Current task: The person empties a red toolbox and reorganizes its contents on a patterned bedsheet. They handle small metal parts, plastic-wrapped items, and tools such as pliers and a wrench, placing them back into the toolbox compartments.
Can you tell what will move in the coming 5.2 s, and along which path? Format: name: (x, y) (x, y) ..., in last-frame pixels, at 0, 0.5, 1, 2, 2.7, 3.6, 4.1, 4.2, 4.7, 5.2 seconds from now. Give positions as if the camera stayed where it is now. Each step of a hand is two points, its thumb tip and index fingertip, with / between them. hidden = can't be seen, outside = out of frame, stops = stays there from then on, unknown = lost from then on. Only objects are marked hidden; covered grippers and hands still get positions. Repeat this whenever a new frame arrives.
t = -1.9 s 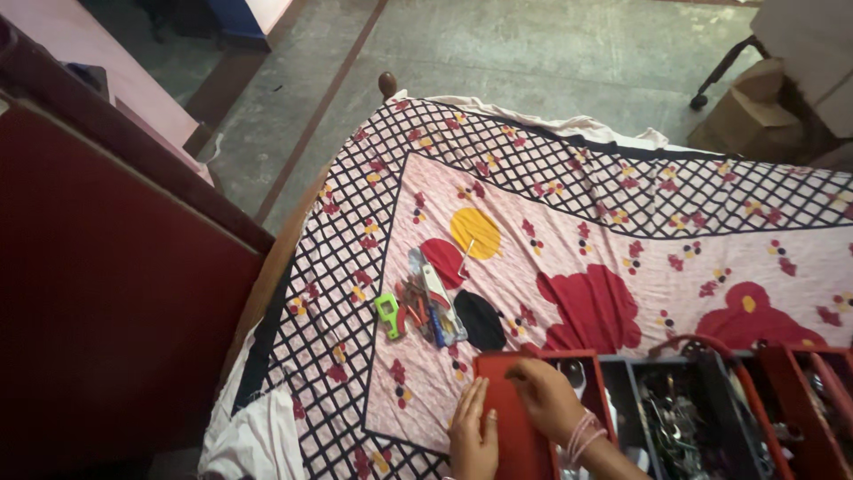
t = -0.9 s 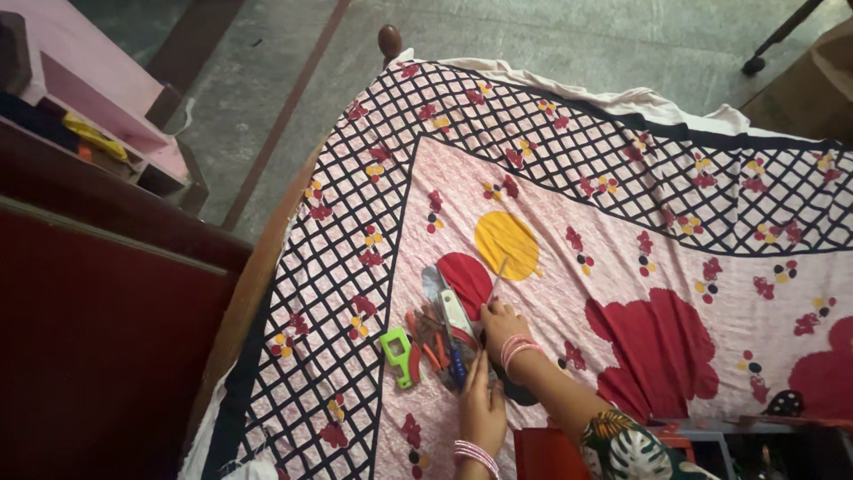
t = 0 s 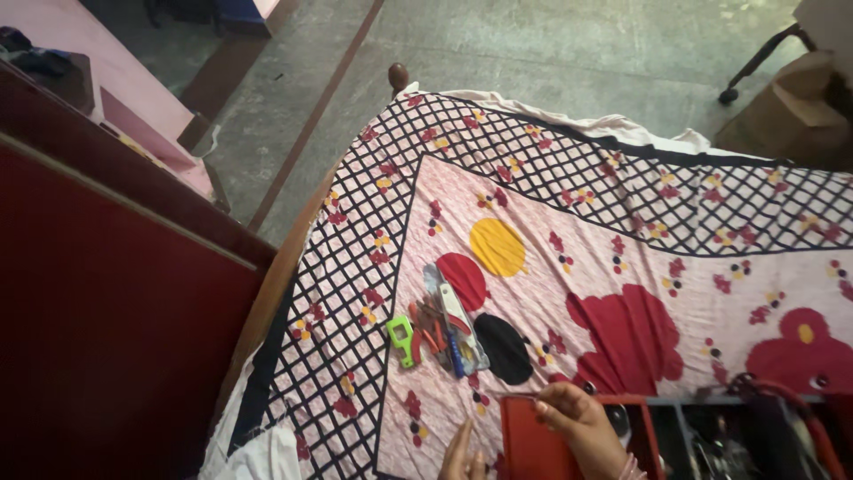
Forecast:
thin silver metal hex key: (524, 395) outside outside hidden outside stops
left hand: (474, 431)/(461, 399) outside/(531, 467) outside outside outside outside outside outside/(515, 464) (470, 421)/(459, 398) (470, 402)/(456, 379)
right hand: (543, 407)/(543, 396) (589, 470)/(576, 453) outside outside outside outside outside outside (464, 399)/(458, 373) (471, 390)/(453, 362)

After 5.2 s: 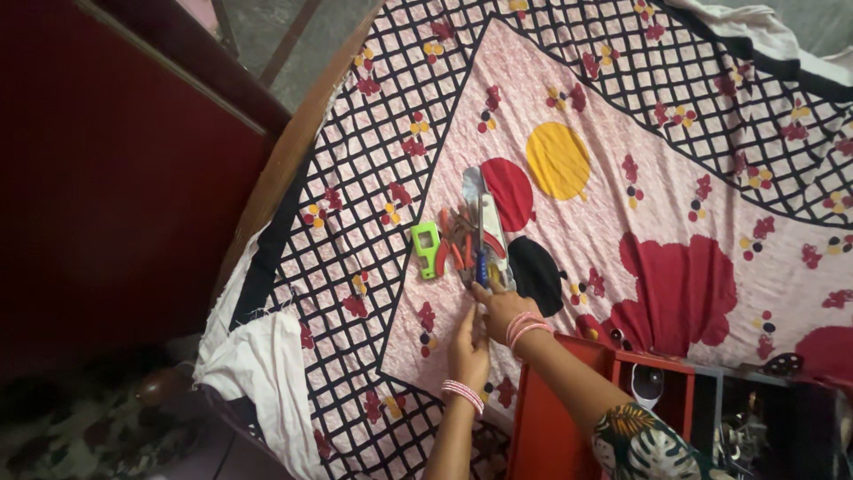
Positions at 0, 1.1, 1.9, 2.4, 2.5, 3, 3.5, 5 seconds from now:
blue-handled screwdriver: (481, 255) (575, 388) outside outside outside outside outside outside
left hand: (485, 330)/(474, 304) (542, 444)/(543, 403) outside outside outside outside outside outside
right hand: (488, 318)/(475, 286) (579, 441)/(561, 406) outside outside outside outside outside outside

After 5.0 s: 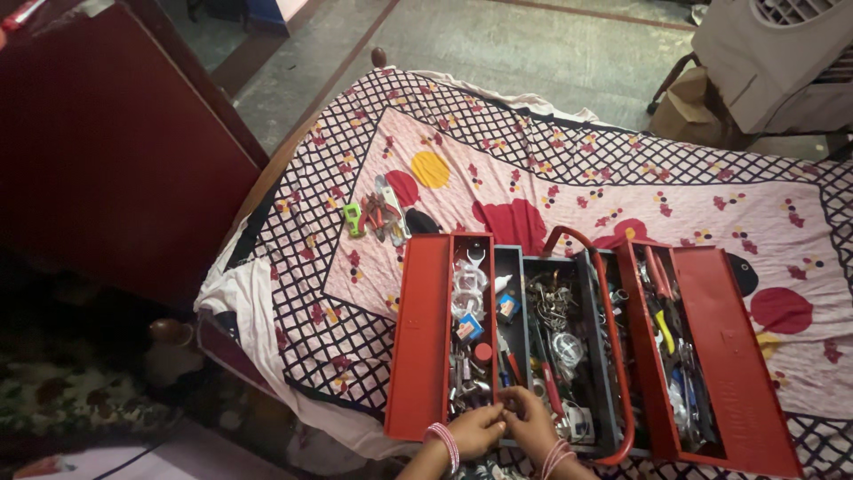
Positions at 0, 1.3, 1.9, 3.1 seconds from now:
left hand: (503, 428)/(503, 404) (490, 443)/(487, 422) (496, 446)/(491, 424) (463, 388)/(466, 374)
right hand: (504, 414)/(500, 395) (492, 431)/(487, 413) (493, 431)/(491, 414) (455, 391)/(455, 375)

